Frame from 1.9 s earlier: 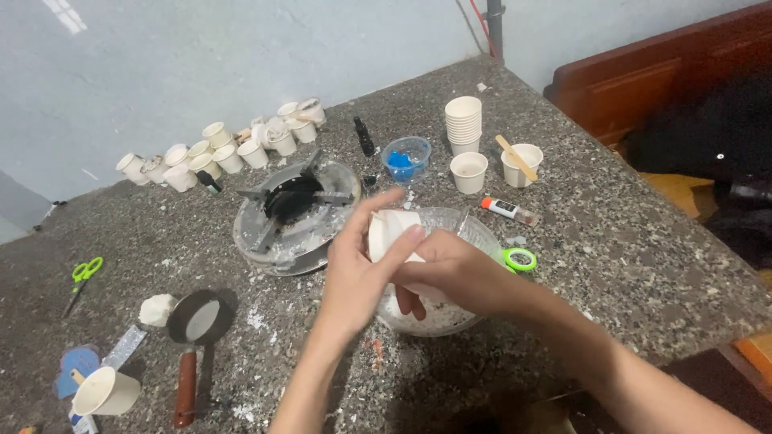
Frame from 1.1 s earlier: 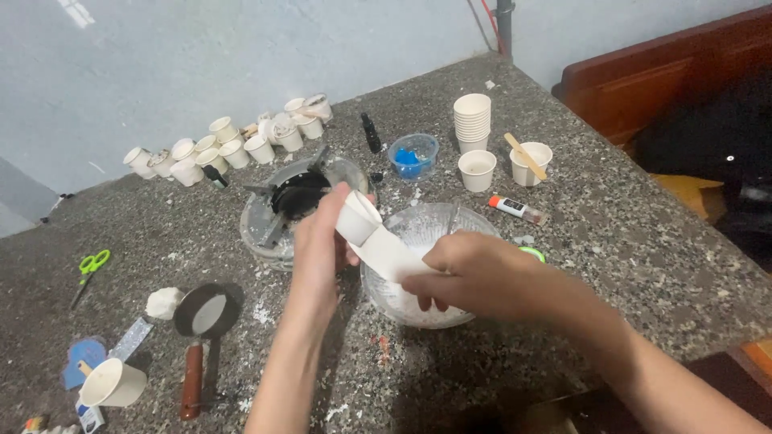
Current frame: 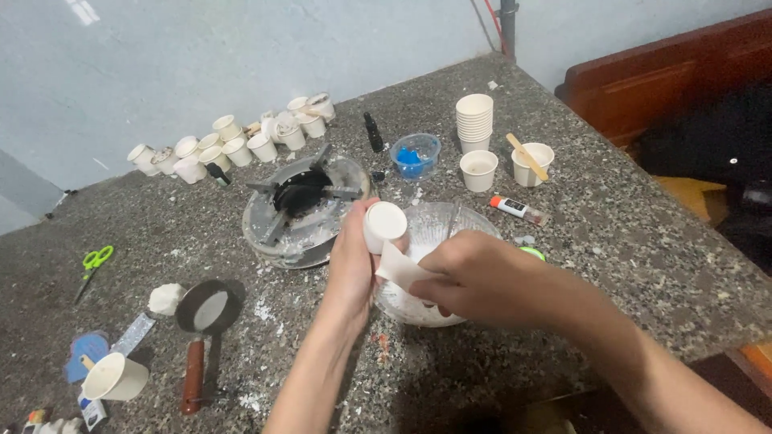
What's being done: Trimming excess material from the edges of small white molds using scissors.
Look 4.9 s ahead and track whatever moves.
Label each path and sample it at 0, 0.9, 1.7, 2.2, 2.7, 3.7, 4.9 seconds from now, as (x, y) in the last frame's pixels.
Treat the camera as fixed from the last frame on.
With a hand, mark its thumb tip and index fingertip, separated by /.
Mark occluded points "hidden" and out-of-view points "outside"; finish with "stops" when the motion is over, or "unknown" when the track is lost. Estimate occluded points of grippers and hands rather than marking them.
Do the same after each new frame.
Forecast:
small white molded wax piece: (380, 236) (384, 217) (402, 220) (361, 205) (406, 224) (399, 221) (417, 216)
torn white paper cup: (397, 256) (436, 287) (459, 281) (498, 225) (578, 221) (554, 242) (554, 242)
left hand: (353, 203)/(380, 201) (395, 202)/(390, 219) (386, 201)/(400, 204) (372, 208)/(351, 191) (407, 244)/(400, 189) (371, 219)/(394, 191) (405, 226)/(409, 203)
right hand: (417, 286)/(448, 305) (411, 232)/(414, 227) (428, 207)/(422, 219) (485, 152)/(481, 160) (571, 186)/(563, 197) (423, 234)/(410, 219) (444, 213)/(428, 219)

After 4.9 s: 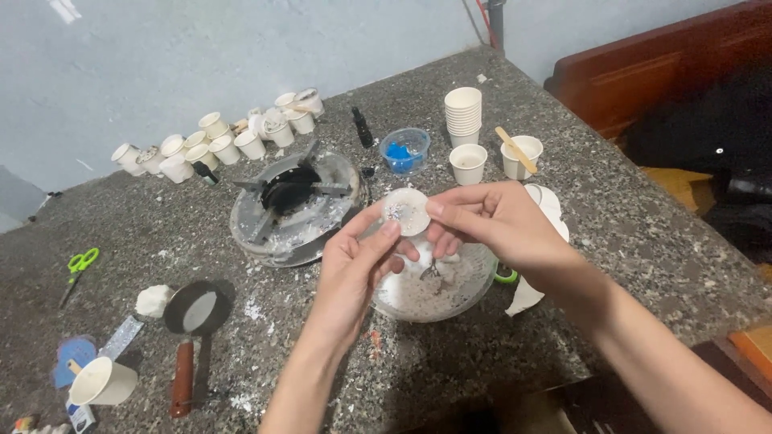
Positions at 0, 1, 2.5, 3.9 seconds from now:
small white molded wax piece: (407, 212) (403, 216) (407, 199) (410, 195)
left hand: (395, 223)/(399, 199) (394, 216)/(402, 204) (410, 209)/(406, 192) (418, 220)/(403, 184)
right hand: (434, 208)/(418, 215) (425, 221)/(417, 220) (420, 201)/(414, 199) (411, 213)/(411, 184)

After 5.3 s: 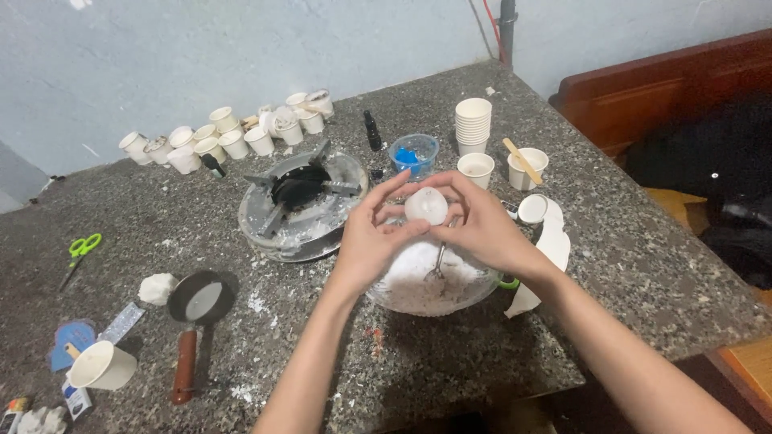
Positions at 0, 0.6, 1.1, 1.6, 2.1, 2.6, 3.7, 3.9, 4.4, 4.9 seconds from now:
small white molded wax piece: (426, 207) (424, 207) (424, 210) (424, 213) (425, 213) (424, 212) (420, 205) (410, 204) stops
left hand: (435, 229)/(410, 173) (436, 229)/(416, 180) (436, 233)/(419, 183) (436, 238)/(422, 186) (434, 237)/(421, 187) (433, 235)/(420, 184) (424, 222)/(415, 186) (407, 204)/(410, 177) (415, 214)/(418, 177) (406, 204)/(410, 177)
right hand: (423, 237)/(416, 183) (426, 239)/(424, 193) (423, 242)/(423, 201) (425, 245)/(427, 207) (427, 244)/(428, 208) (429, 244)/(430, 218) (427, 237)/(424, 203) (434, 205)/(418, 199) (434, 219)/(429, 214) (437, 197)/(434, 202)

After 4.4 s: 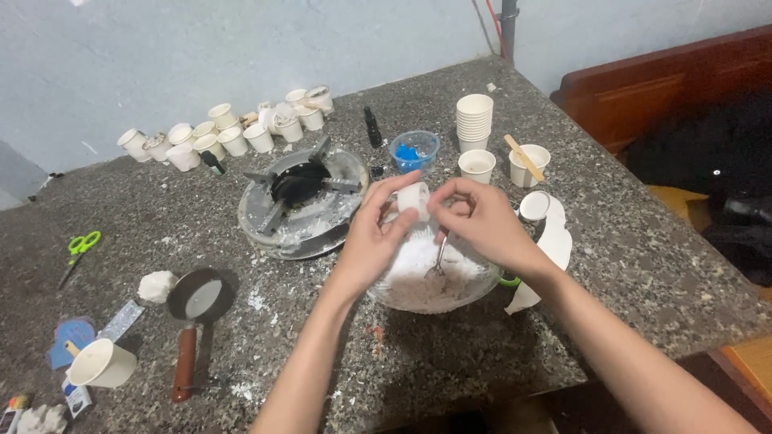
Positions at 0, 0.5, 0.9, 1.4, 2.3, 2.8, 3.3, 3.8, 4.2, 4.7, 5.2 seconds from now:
small white molded wax piece: (413, 201) (409, 199) (407, 196) (409, 191) (358, 181) (358, 180) (358, 183) (382, 202) (369, 209) (373, 202) (365, 190)
green-handled scissors: (507, 278) (507, 278) (507, 278) (507, 278) (489, 266) (491, 266) (507, 215) (395, 236) (367, 258) (381, 244) (403, 202)
left hand: (416, 211)/(419, 174) (407, 201)/(411, 173) (389, 191)/(406, 172) (418, 203)/(409, 166) (324, 186)/(356, 158) (324, 188)/(357, 167) (333, 187)/(356, 166) (349, 200)/(371, 173) (379, 211)/(373, 188) (378, 203)/(368, 185) (319, 175)/(361, 164)
right hand: (436, 216)/(430, 211) (438, 193)/(436, 198) (424, 210)/(429, 184) (425, 219)/(422, 185) (503, 271)/(512, 257) (509, 274)/(526, 266) (539, 233)/(571, 241) (446, 262)/(454, 265) (421, 271)/(429, 269) (406, 270)/(414, 220) (410, 210)/(405, 210)

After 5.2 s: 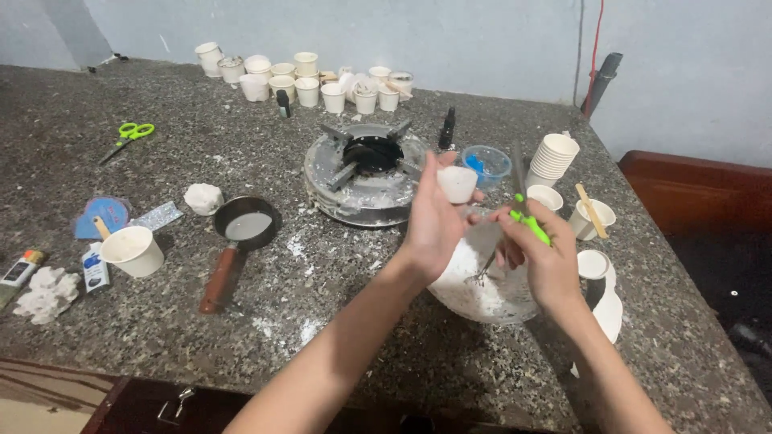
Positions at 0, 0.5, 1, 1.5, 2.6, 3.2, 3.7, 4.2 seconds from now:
small white molded wax piece: (456, 184) (453, 207) (455, 207) (459, 188) (446, 181) (461, 184) (442, 182) (436, 169)
green-handled scissors: (521, 209) (513, 214) (520, 209) (507, 205) (501, 222) (503, 220) (491, 229) (486, 228)
left hand: (425, 154)/(458, 159) (432, 168)/(463, 182) (437, 172)/(464, 186) (456, 173)/(472, 182) (418, 162)/(469, 173) (438, 164)/(480, 183) (411, 171)/(455, 169) (421, 162)/(437, 160)
right hand: (501, 219)/(491, 218) (499, 226)/(495, 235) (524, 214)/(497, 216) (512, 213)/(498, 205) (484, 252)/(490, 224) (482, 241)/(494, 215) (480, 251)/(485, 224) (481, 251)/(484, 225)

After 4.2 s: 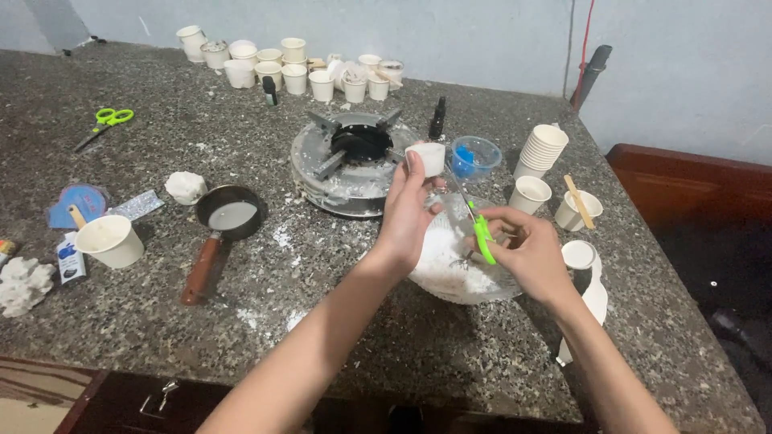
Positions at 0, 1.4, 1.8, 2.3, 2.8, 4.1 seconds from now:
left hand: (410, 151)/(427, 150) (389, 152)/(436, 148) (395, 152)/(435, 149) (398, 150)/(435, 149) (393, 149)/(436, 149) (397, 157)/(426, 134)

